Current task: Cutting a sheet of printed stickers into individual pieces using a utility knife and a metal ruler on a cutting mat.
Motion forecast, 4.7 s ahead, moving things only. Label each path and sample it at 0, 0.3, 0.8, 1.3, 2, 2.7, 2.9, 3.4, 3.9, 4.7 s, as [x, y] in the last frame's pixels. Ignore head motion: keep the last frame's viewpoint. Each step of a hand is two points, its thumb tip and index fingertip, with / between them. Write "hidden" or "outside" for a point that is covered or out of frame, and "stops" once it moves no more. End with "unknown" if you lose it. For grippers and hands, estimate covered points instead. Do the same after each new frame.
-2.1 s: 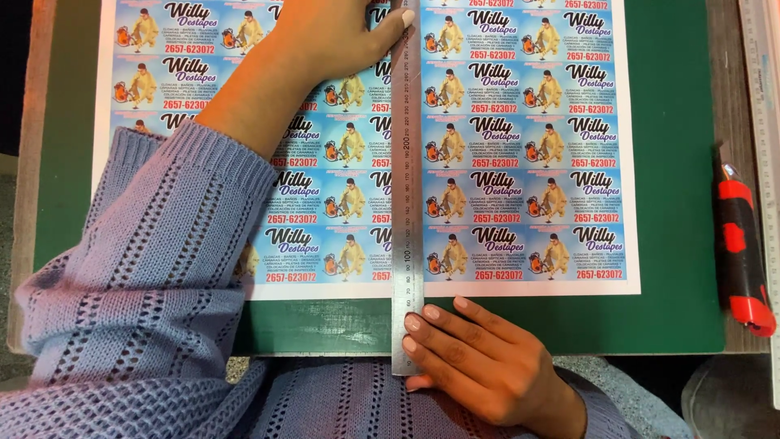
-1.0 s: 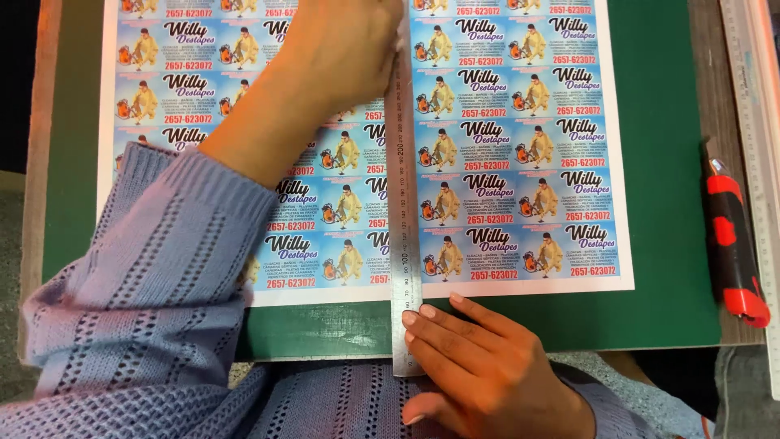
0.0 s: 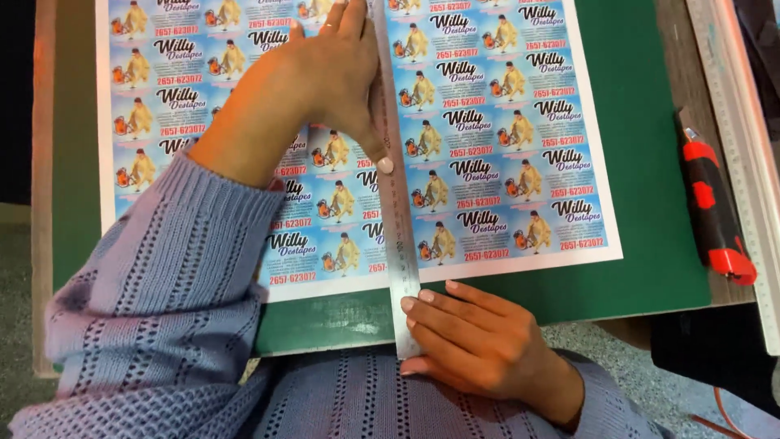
metal ruler: [390, 144] [390, 145] [392, 148] [394, 144] [396, 141] [414, 153] [419, 153] [422, 153] [425, 154] [431, 152]
red and black utility knife: [712, 199] [712, 199] [712, 199] [712, 199] [708, 197] [419, 32] [416, 38] [418, 35] [405, 31] [401, 42]
left hand: [383, 181]/[378, 17] [387, 179]/[379, 18] [387, 180]/[376, 23] [389, 177]/[374, 42] [399, 179]/[386, 41] [415, 185]/[405, 36] [416, 186]/[407, 32] [415, 183]/[413, 41] [418, 179]/[419, 46] [428, 191]/[426, 60]
right hand: [396, 370]/[411, 330] [397, 371]/[412, 330] [399, 371]/[413, 330] [399, 374]/[416, 329] [706, 216]/[753, 173] [420, 52]/[431, 3] [420, 57]/[432, 7] [423, 59]/[433, 7] [415, 61]/[416, 4] [414, 71]/[409, 26]

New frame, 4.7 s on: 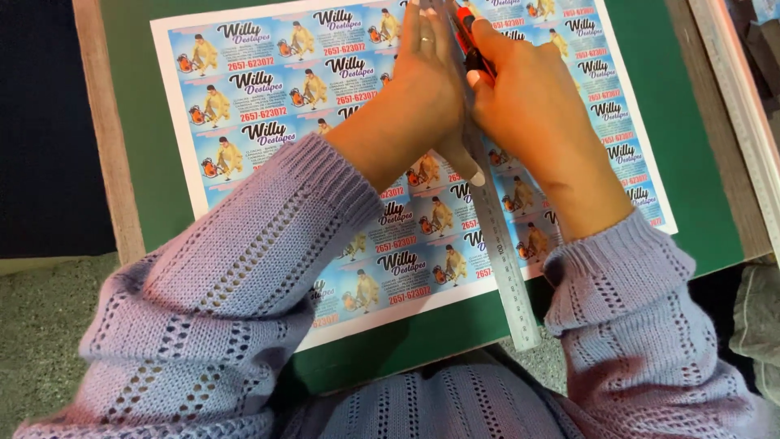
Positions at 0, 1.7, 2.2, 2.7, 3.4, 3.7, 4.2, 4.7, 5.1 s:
metal ruler: [475, 151] [464, 147] hidden hidden [450, 144] [446, 146] [456, 144] stops
red and black utility knife: [475, 54] [551, 326] [557, 364] [637, 182] [635, 169] stops
left hand: [480, 188]/[458, 64] [456, 167]/[440, 103] unknown
right hand: [483, 79]/[472, 37] [551, 376]/[560, 315] [558, 417]/[569, 353] [620, 235]/[661, 183] [501, 369]/[475, 304] [500, 361]/[474, 304] [512, 357]/[488, 303] stops

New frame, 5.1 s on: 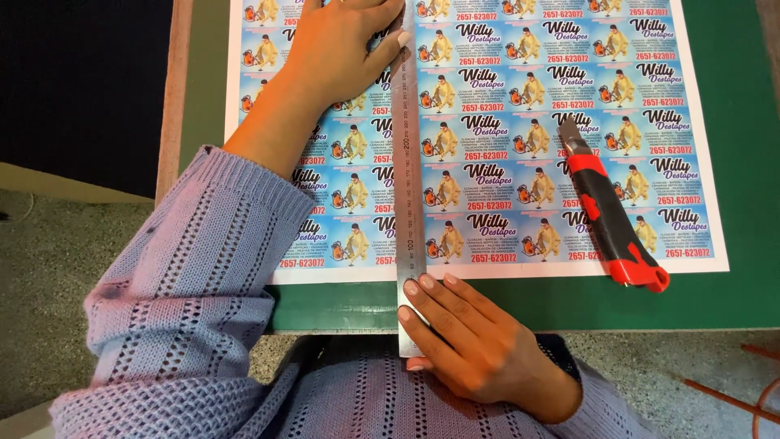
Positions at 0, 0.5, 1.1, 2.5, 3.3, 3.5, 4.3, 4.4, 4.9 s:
metal ruler: [408, 144] [408, 144] [408, 134] [410, 125] stops
left hand: [401, 32]/[401, 7] [401, 35]/[398, 11] [400, 30]/[384, 26] [404, 52]/[385, 38] [405, 49]/[371, 45] [406, 48]/[371, 45] [405, 50]/[380, 44] stops
right hand: [405, 374]/[401, 310] [403, 371]/[401, 313] [402, 354]/[407, 310] [400, 337]/[407, 301] [400, 341]/[415, 306] [401, 341]/[420, 312] [400, 347]/[416, 315] stops

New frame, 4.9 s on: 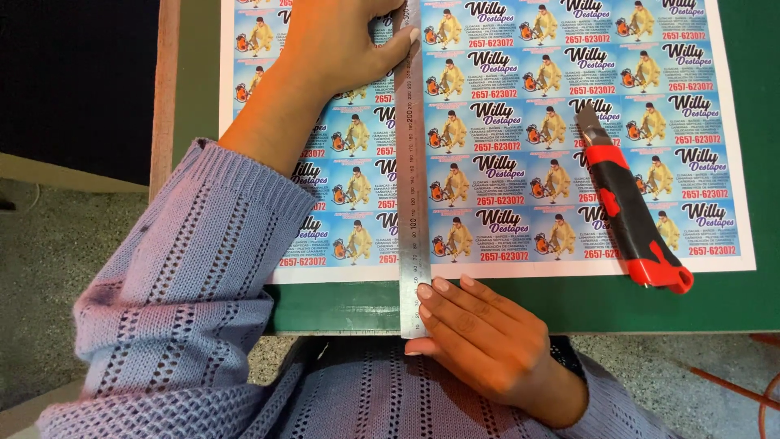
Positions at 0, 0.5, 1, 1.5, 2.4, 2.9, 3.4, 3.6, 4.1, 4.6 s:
metal ruler: [409, 118] [410, 119] [415, 123] [437, 120] [445, 134] [449, 143] [454, 143] [454, 141] [447, 139] [439, 141]
red and black utility knife: [625, 204] [625, 204] [625, 204] [590, 111] [440, 5] [437, 20] [447, 121] [447, 168] [458, 317] [459, 392]
left hand: [409, 32]/[381, 27] [415, 112]/[389, 39] [418, 150]/[406, 13] [438, 152]/[422, 49] [440, 180]/[452, 26] [442, 181]/[452, 25] [447, 178]/[446, 45] [446, 175]/[427, 96] [442, 170]/[416, 110] [436, 170]/[410, 113]
right hand: [405, 348]/[421, 317] [395, 352]/[417, 308] [507, 322]/[484, 309] [598, 152]/[627, 97] [445, 30]/outside [447, 45]/[441, 25] [449, 154]/[457, 95] [446, 207]/[465, 140] [447, 370]/[477, 296] outside/[480, 378]

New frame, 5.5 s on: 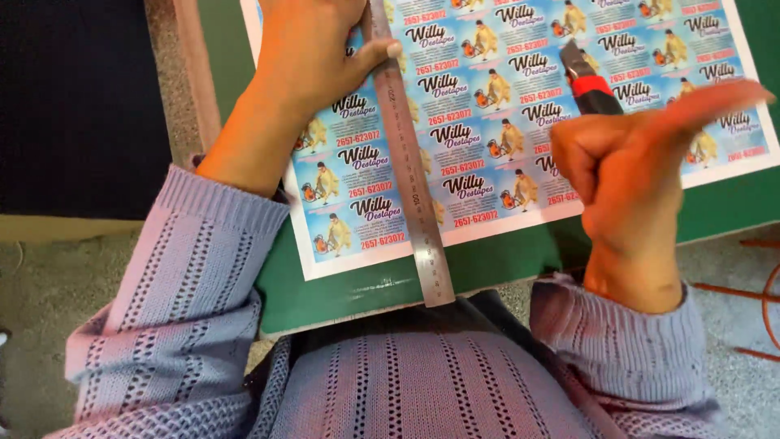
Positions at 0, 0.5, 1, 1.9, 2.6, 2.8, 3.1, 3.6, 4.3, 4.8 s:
metal ruler: [392, 100] [386, 104] [368, 120] [366, 115] [366, 114] [366, 114] [366, 114] [366, 114] [372, 112] [375, 122]
red and black utility knife: [606, 122] [606, 122] [606, 122] [606, 122] [606, 122] [606, 122] [606, 122] [606, 122] [606, 122] [616, 145]
left hand: [397, 47]/[354, 37] [387, 31]/[350, 20] unknown
right hand: [722, 138]/[626, 200] [424, 340]/[395, 260] [413, 357]/[386, 274] [400, 343]/[379, 266] [408, 331]/[414, 287] [411, 326]/[421, 298] [417, 322]/[433, 304] [416, 323]/[430, 302] [404, 341]/[432, 308] [602, 158]/[654, 117]

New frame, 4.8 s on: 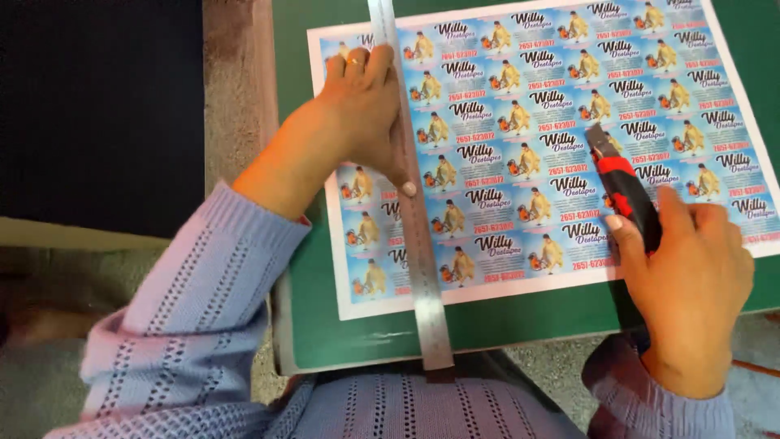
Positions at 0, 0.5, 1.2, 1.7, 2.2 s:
metal ruler: [406, 166] [420, 159] [431, 177] [436, 179] [439, 176]
red and black utility knife: [634, 207] [464, 77] [418, 68] [417, 68] [421, 118]
left hand: [411, 199]/[382, 75] [426, 195]/[405, 72] [431, 208]/[414, 64] [435, 211]/[420, 63] [436, 206]/[423, 60]
right hand: [620, 218]/[671, 185] [463, 104]/[481, 60] [423, 89]/[423, 48] [426, 96]/[425, 49] [432, 150]/[436, 93]

